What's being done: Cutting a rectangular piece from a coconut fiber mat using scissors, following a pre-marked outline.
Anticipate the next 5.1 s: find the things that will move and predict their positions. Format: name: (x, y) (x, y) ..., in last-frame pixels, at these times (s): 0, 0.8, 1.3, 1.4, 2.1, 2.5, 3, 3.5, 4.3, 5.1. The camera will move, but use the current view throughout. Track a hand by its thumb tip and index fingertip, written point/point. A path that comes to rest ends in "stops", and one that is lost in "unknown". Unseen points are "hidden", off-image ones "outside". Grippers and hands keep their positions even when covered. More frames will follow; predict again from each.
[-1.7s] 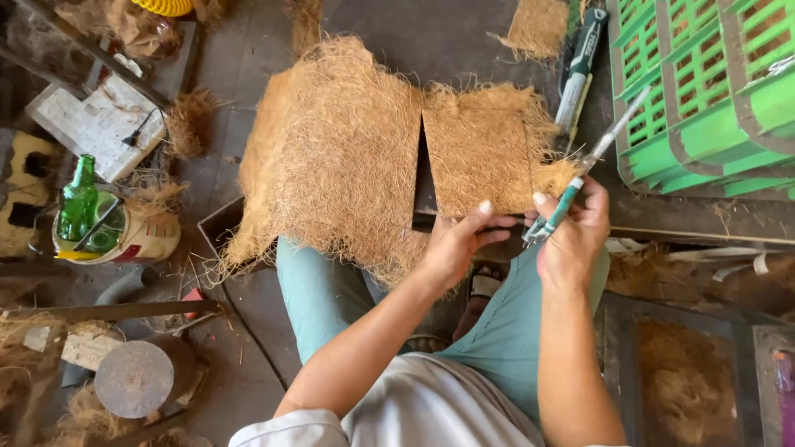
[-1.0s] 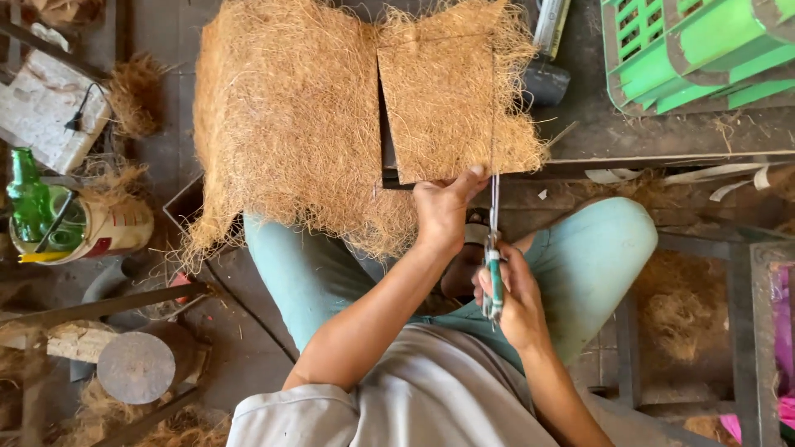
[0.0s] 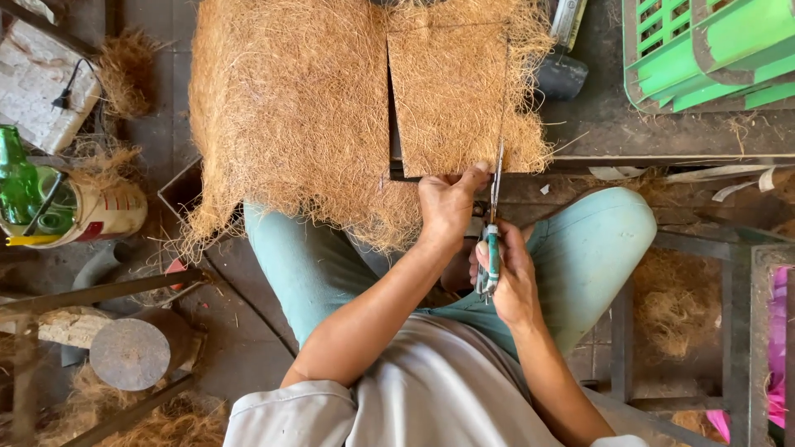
green-handled scissors: (492, 221) (488, 224) (490, 220) (489, 220) (493, 207) (498, 208) (497, 205) (497, 204) (501, 191) (505, 185)
large coconut fiber mat: (293, 112) (298, 104) (301, 102) (300, 100) (302, 111) (298, 122) (295, 131) (297, 130) (300, 122) (305, 116)
marked coconut fiber panel: (452, 94) (450, 100) (447, 102) (447, 102) (450, 113) (456, 115) (453, 119) (455, 118) (453, 128) (457, 133)
left hand: (483, 164)/(482, 181) (484, 165)/(484, 180) (483, 170)/(483, 185) (484, 170)/(483, 186) (482, 183)/(481, 207) (484, 187)/(480, 213) (482, 191)/(478, 217) (468, 178)/(473, 203) (473, 184)/(477, 203) (474, 188)/(477, 205)
right hand: (480, 246)/(485, 226) (477, 246)/(487, 221) (477, 240)/(484, 220) (475, 241)/(484, 220) (480, 227)/(486, 212) (484, 230)/(489, 214) (486, 226)/(491, 213) (486, 224)/(494, 211) (491, 209)/(504, 203) (494, 205)/(507, 200)

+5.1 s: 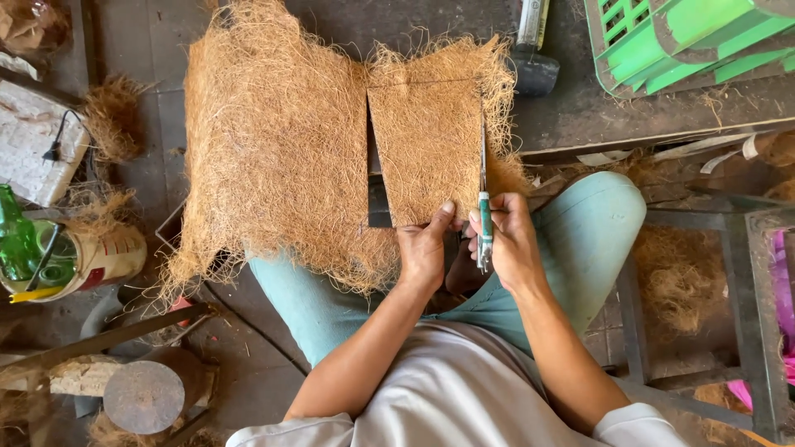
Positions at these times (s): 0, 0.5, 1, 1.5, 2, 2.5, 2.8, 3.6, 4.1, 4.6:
green-handled scissors: (483, 191) (487, 179) (488, 175) (488, 176) (488, 167) (488, 162) (487, 164) (485, 168) (505, 184) (411, 194)
large coconut fiber mat: (277, 149) (278, 144) (281, 145) (281, 143) (266, 162) (265, 160) (272, 151) (269, 153) (226, 169) (213, 181)
marked coconut fiber panel: (429, 147) (431, 146) (430, 147) (432, 147) (431, 153) (430, 152) (432, 152) (426, 156) (398, 147) (383, 136)
left hand: (453, 199)/(458, 215) (454, 201)/(458, 214) (452, 202)/(455, 209) (452, 206)/(453, 208) (448, 210)/(450, 215) (449, 212)/(452, 217) (449, 210)/(451, 216) (443, 215)/(447, 221) (400, 212)/(368, 199) (420, 213)/(425, 228)
right hand: (474, 213)/(488, 205) (478, 199)/(492, 194) (478, 193)/(491, 188) (478, 199)/(492, 194) (481, 184)/(487, 182) (480, 180)/(488, 179) (477, 182)/(488, 183) (482, 181)/(486, 181) (521, 216)/(506, 188) (433, 219)/(402, 191)

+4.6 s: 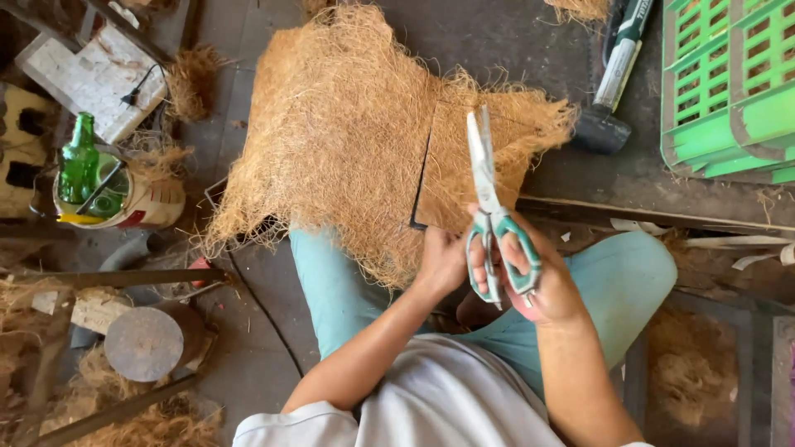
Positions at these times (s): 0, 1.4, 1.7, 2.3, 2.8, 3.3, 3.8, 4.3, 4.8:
green-handled scissors: (491, 209) (443, 140) (445, 142) (447, 122) (454, 114) (509, 201) (526, 136) (513, 151) (513, 151)
large coconut fiber mat: (335, 143) (330, 138) (326, 136) (326, 137) (268, 160) stops
marked coconut fiber panel: (467, 151) (517, 114) (514, 112) (516, 110) (531, 117) (443, 157) (393, 123) (368, 125) (357, 96)
small coconut fiber scrap: hidden hidden hidden hidden hidden hidden hidden (366, 137) (669, 16)
left hand: (481, 231)/(478, 247) (534, 144)/(564, 147) (523, 140)/(555, 133) (523, 147)/(556, 141) (539, 153)/(572, 151) (383, 205)/(395, 200) (342, 154)/(305, 114) (339, 148)/(325, 112) (306, 148)/(293, 126)
right hand: (508, 236)/(480, 204) (439, 148)/(435, 153) (436, 143)/(433, 159) (449, 125)/(444, 138) (505, 139)/(481, 145) (551, 169)/(503, 169) (539, 169)/(553, 141) (420, 149)/(408, 136) (662, 74)/(667, 54)

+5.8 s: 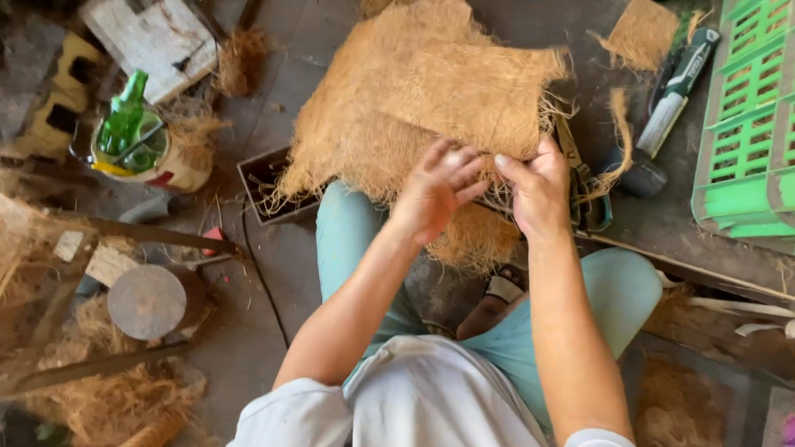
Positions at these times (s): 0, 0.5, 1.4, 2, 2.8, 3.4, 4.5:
green-handled scissors: (580, 180) (585, 178) (585, 155) (586, 123) (495, 189) (500, 171) (503, 170)
marked coconut fiber panel: (470, 99) (469, 115) (469, 87) (387, 63) (402, 54) (410, 48) (422, 50)
left hand: (443, 150)/(453, 140) (488, 147)/(480, 154) (478, 137)/(478, 145) (425, 113)/(425, 115) (442, 89)/(444, 102) (469, 86)/(468, 102) (478, 91)/(477, 116)
right hand: (498, 161)/(512, 131) (588, 205)/(593, 191) (584, 200)/(583, 162) (574, 160)/(576, 122) (491, 220)/(492, 189) (493, 203)/(493, 173) (490, 203)/(495, 177)

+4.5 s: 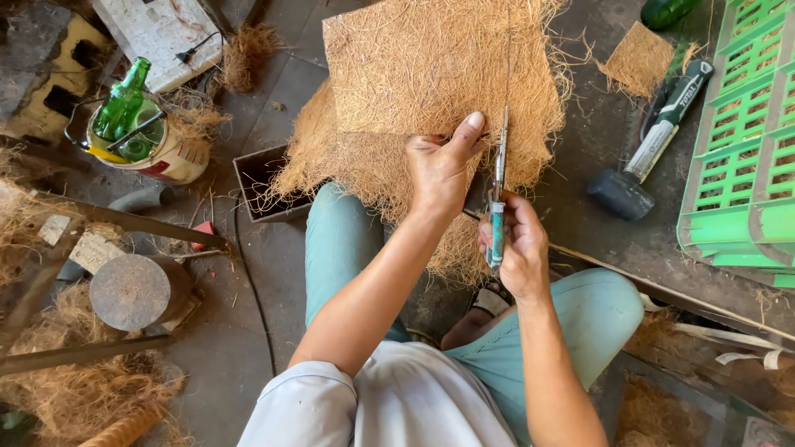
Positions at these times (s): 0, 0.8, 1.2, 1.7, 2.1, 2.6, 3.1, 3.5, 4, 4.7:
green-handled scissors: (498, 196) (508, 200) (513, 201) (522, 194) (528, 198) (546, 211) (540, 214) (532, 210) (535, 212) (545, 215)
marked coconut fiber panel: (429, 68) (442, 75) (455, 78) (466, 80) (474, 85) (483, 93) (472, 99) (465, 98) (470, 97) (478, 110)
left hand: (480, 115)/(478, 140) (496, 126)/(491, 157) (502, 135)/(497, 161) (512, 144)/(508, 166) (513, 150)/(510, 171) (489, 144)/(495, 144) (477, 150)/(484, 151) (476, 151)/(481, 154) (478, 152)/(484, 160) (479, 165)/(486, 171)
right hand: (483, 227)/(490, 201) (490, 231)/(500, 204) (495, 234)/(505, 208) (507, 227)/(515, 206) (506, 233)/(516, 215) (525, 238)/(533, 217) (521, 245)/(525, 221) (511, 246)/(522, 218) (514, 249)/(526, 220) (519, 245)/(533, 227)

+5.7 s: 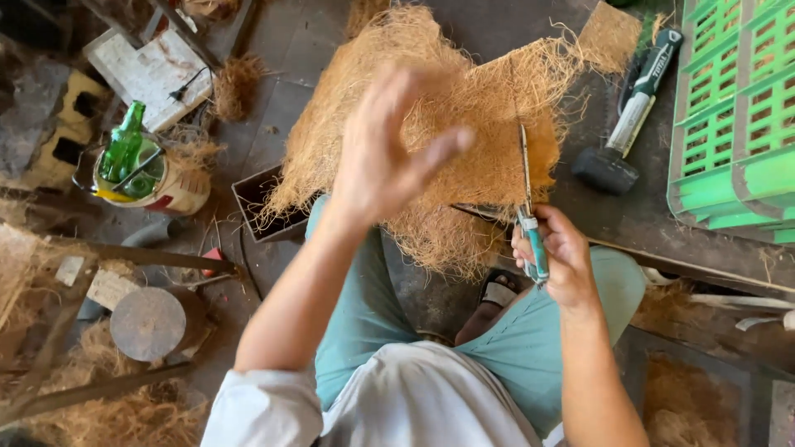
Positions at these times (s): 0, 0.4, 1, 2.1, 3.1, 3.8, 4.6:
green-handled scissors: (528, 209) (524, 226) (520, 228) (523, 231) (524, 235) (524, 234) (531, 236)
marked coconut fiber panel: (478, 137) (446, 179) (439, 185) (451, 189) (456, 201) (458, 207) (465, 212)
left hand: (478, 151)/(467, 102) (474, 131)/(468, 117) (463, 136)/(452, 129) (477, 150)/(468, 140) (482, 157)/(469, 151) (478, 161)/(482, 155) (487, 169)/(490, 163)
right hand: (520, 246)/(523, 214) (520, 262)/(516, 222) (514, 266)/(511, 226) (523, 265)/(519, 232) (524, 267)/(520, 236) (516, 264)/(520, 234) (521, 268)/(531, 239)

